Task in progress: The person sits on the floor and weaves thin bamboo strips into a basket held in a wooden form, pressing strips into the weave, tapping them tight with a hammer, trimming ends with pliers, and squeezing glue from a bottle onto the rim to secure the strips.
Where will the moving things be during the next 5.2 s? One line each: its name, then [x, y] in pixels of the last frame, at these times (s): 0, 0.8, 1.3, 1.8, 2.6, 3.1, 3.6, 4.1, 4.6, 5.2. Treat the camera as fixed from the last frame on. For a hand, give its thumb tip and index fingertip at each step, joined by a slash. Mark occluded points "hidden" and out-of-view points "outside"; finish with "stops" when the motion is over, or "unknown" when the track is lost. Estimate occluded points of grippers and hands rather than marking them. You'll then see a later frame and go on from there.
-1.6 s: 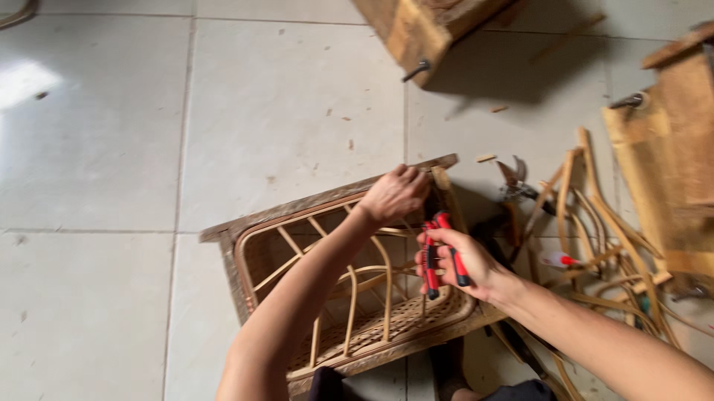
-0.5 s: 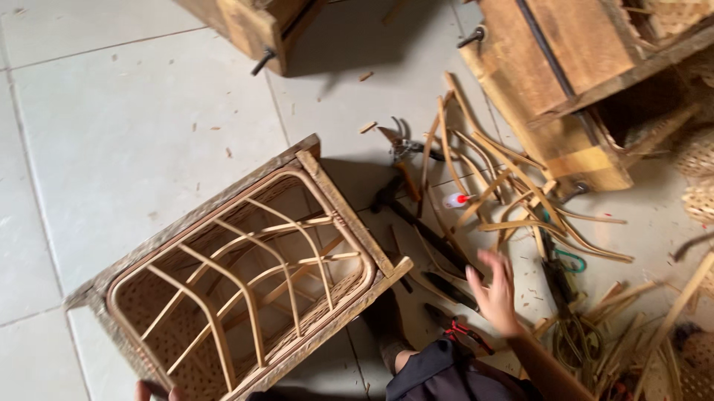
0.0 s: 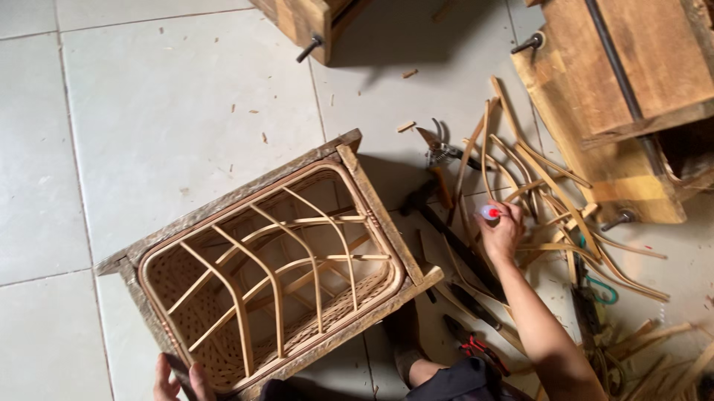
small glue bottle with red nozzle: [490, 213] [385, 206] [385, 206] [396, 226] [409, 248] [421, 266] [422, 273] [435, 294] [404, 297] [407, 286]
left hand: [193, 362]/[157, 364] [207, 356]/[168, 353] [207, 357]/[168, 353] [206, 358]/[167, 355] [204, 359]/[165, 355] stops
right hand: [475, 212]/[492, 200] [381, 212]/[393, 187] [382, 214]/[393, 192] [394, 230]/[402, 207] [406, 252]/[414, 227] [419, 271]/[427, 245] [417, 277]/[427, 252] [432, 299]/[441, 276] [427, 303]/[406, 279] [432, 284]/[407, 277]

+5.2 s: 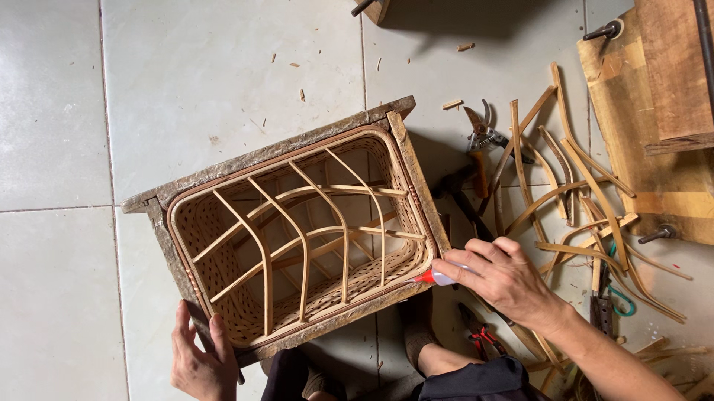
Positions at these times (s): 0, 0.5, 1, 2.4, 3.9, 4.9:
small glue bottle with red nozzle: [443, 275] [451, 274] [401, 287] [402, 279] [345, 291] [329, 296]
left hand: [214, 314]/[179, 305] [215, 313]/[181, 303] [217, 311]/[182, 299] [221, 298]/[187, 288] [213, 295]/[204, 284] [216, 291]/[206, 279]
right hand: [460, 275]/[436, 265] [460, 279]/[442, 261] [417, 285]/[393, 272] [414, 284]/[393, 266] [358, 304]/[333, 281] [339, 308]/[316, 282]

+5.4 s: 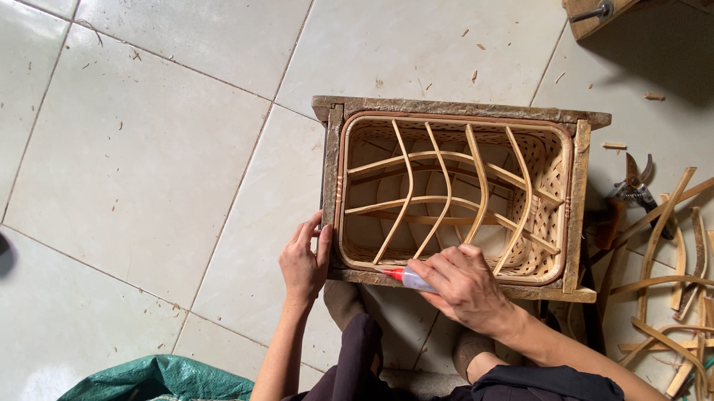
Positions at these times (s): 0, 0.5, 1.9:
small glue bottle with red nozzle: [417, 280] [450, 280] [356, 293]
left hand: [327, 227]/[322, 213] [312, 224]/[322, 213] [324, 230]/[328, 220]
right hand: [423, 293]/[413, 260] [445, 298]/[438, 275] [354, 287]/[349, 294]

